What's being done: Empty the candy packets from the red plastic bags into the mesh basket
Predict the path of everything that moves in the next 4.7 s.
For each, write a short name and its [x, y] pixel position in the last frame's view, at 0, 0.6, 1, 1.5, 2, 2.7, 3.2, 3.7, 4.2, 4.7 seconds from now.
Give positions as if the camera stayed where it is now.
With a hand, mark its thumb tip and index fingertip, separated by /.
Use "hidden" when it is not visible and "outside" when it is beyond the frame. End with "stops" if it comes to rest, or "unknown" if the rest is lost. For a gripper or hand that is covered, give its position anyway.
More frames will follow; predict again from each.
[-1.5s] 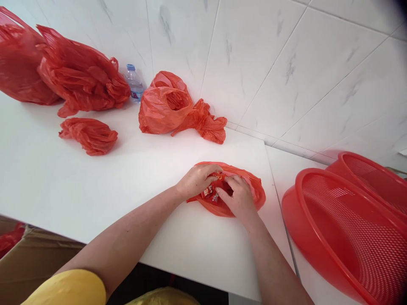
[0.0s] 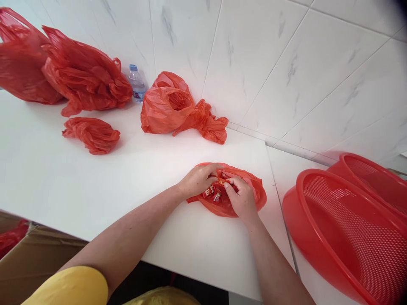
left hand: [212, 178]/[225, 169] [215, 176]/[215, 183] [216, 178]/[216, 186] [215, 173]/[219, 178] [216, 181]/[213, 183] [216, 176]/[217, 183] [216, 177]/[216, 183] [219, 182]/[218, 187] [219, 180]/[218, 186] [215, 174]/[215, 177]
right hand: [226, 183]/[225, 186] [229, 182]/[230, 190] [228, 183]/[231, 192] [229, 182]/[231, 190] [229, 182]/[231, 191] [225, 183]/[232, 193] [225, 188]/[230, 193] [225, 190]/[230, 195] [225, 189]/[230, 195] [230, 182]/[228, 183]

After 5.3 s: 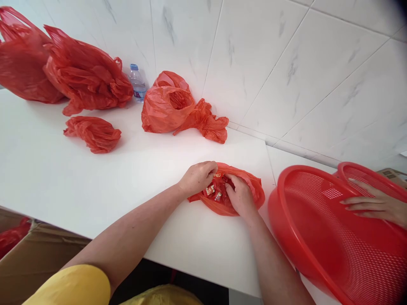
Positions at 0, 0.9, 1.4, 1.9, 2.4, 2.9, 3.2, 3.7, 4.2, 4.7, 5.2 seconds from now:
red and white candy packet: [210, 190] [210, 190] [210, 190] [210, 190] [211, 185] [213, 181] [217, 180] [218, 181] [215, 179] [214, 177] [212, 176]
left hand: [209, 173]/[213, 177] [211, 173]/[215, 176] [208, 180]/[211, 181] [215, 175]/[217, 180] [217, 189]/[213, 184] [212, 182]/[216, 180] [216, 182]/[219, 182] [215, 183]/[225, 178] [214, 181]/[221, 180] [211, 177]/[217, 180] [210, 177]/[214, 178]
right hand: [229, 184]/[223, 174] [232, 184]/[230, 180] [226, 183]/[226, 180] [224, 183]/[223, 180] [228, 181]/[225, 177] [226, 183]/[223, 182] [223, 183]/[220, 185] [226, 184]/[229, 191] [225, 185]/[223, 188] [221, 200]/[211, 193] [224, 194]/[219, 188]

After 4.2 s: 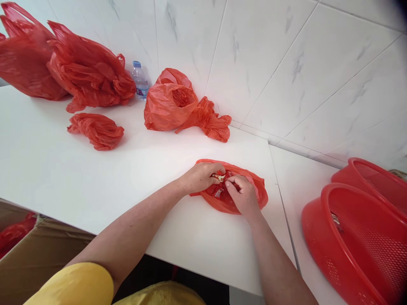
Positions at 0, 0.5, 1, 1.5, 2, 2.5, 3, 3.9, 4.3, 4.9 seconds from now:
dark red and silver candy packet: [219, 192] [219, 192] [224, 187] [228, 182] [227, 183] [224, 182] stops
left hand: [217, 179]/[224, 179] [213, 176]/[220, 178] [213, 175]/[217, 177] [212, 179]/[218, 180] [218, 182]/[217, 184] [217, 180]/[214, 186] [217, 180]/[214, 186] [215, 179]/[212, 185] [214, 178]/[211, 182] [215, 177]/[216, 183]
right hand: [227, 183]/[225, 187] [223, 198]/[213, 192] [227, 193]/[222, 186] [226, 187]/[230, 184] [225, 186]/[230, 185] [224, 187]/[223, 183] [225, 187]/[222, 183] [227, 189]/[223, 179] [226, 186]/[224, 187] [228, 187]/[230, 191]

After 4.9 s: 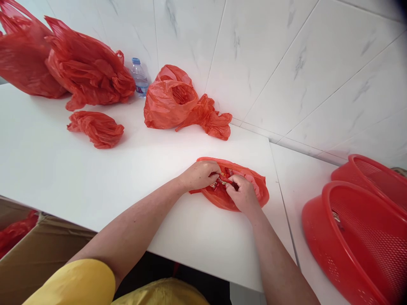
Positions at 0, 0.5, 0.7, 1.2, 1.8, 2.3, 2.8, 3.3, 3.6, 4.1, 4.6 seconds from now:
red and white candy packet: hidden hidden hidden [214, 176] [215, 169] [221, 175] [225, 177] [225, 176] [225, 176] [222, 179] [219, 182]
dark red and silver candy packet: [224, 181] [224, 182] [229, 180] [228, 179] [226, 178] [217, 186] [217, 186] [217, 186] [217, 186] [217, 186] hidden
left hand: [215, 175]/[216, 181] [215, 175]/[215, 180] [216, 179]/[215, 182] [217, 180]/[215, 180] [213, 172]/[217, 172] [222, 181]/[223, 177] [219, 176]/[223, 179] [219, 176]/[223, 176] [217, 175]/[221, 178] [213, 175]/[213, 179] [210, 175]/[211, 180]
right hand: [229, 185]/[231, 189] [228, 184]/[233, 190] [233, 182]/[237, 188] [232, 181]/[235, 188] [231, 181]/[231, 187] [227, 180]/[225, 183] [231, 180]/[234, 187] [231, 180]/[231, 185] [230, 181]/[230, 185] [227, 183]/[226, 186] [237, 177]/[230, 177]

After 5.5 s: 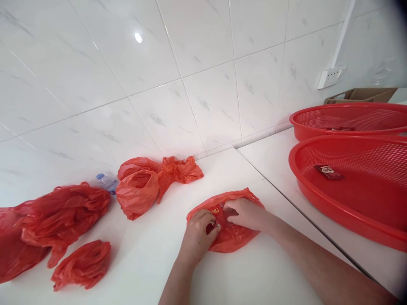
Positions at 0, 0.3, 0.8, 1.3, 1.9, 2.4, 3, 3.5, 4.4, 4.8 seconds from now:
red plastic bag of candy packets: [226, 221] [224, 221] [226, 219] [226, 221] [226, 221] [226, 221] [224, 221] [228, 216] [215, 197] [220, 203]
left hand: [216, 227]/[220, 226] [211, 221]/[210, 204] [215, 222]/[213, 204] [205, 216]/[209, 216] [216, 223]/[217, 217] [214, 222]/[214, 224] [201, 215]/[200, 205] [207, 229]/[196, 205] [172, 207]/[168, 200] [205, 220]/[200, 205]
right hand: [233, 219]/[227, 218] [238, 222]/[225, 220] [226, 209]/[218, 212] [229, 212]/[222, 208] [226, 217]/[224, 217] [224, 218]/[224, 219] [238, 190]/[235, 186] [252, 188]/[251, 188] [255, 176]/[247, 171] [246, 181]/[242, 174]

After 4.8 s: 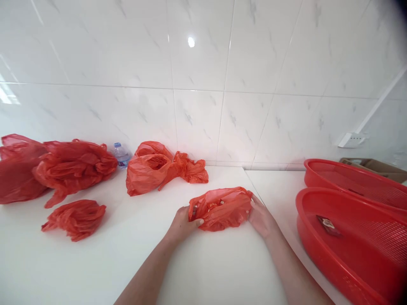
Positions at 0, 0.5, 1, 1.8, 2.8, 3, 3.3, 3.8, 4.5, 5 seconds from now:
red plastic bag of candy packets: [220, 209] [211, 210] [209, 202] [202, 213] [205, 207] [207, 208] [207, 210] [211, 215] stops
left hand: [202, 219]/[200, 204] [184, 202]/[181, 204] [171, 152]/[166, 152] [174, 234]/[175, 201] [193, 192]/[195, 191] [193, 191]/[197, 191] [193, 189]/[195, 191] [206, 201]/[202, 188] [197, 192]/[195, 199] [199, 197]/[195, 200]
right hand: [251, 198]/[247, 191] [240, 207]/[241, 200] [259, 169]/[253, 162] [233, 215]/[236, 191] [220, 189]/[217, 191] [224, 187]/[221, 189] [212, 196]/[209, 193] [206, 195]/[206, 201] [217, 189]/[209, 194] [207, 203]/[206, 191]

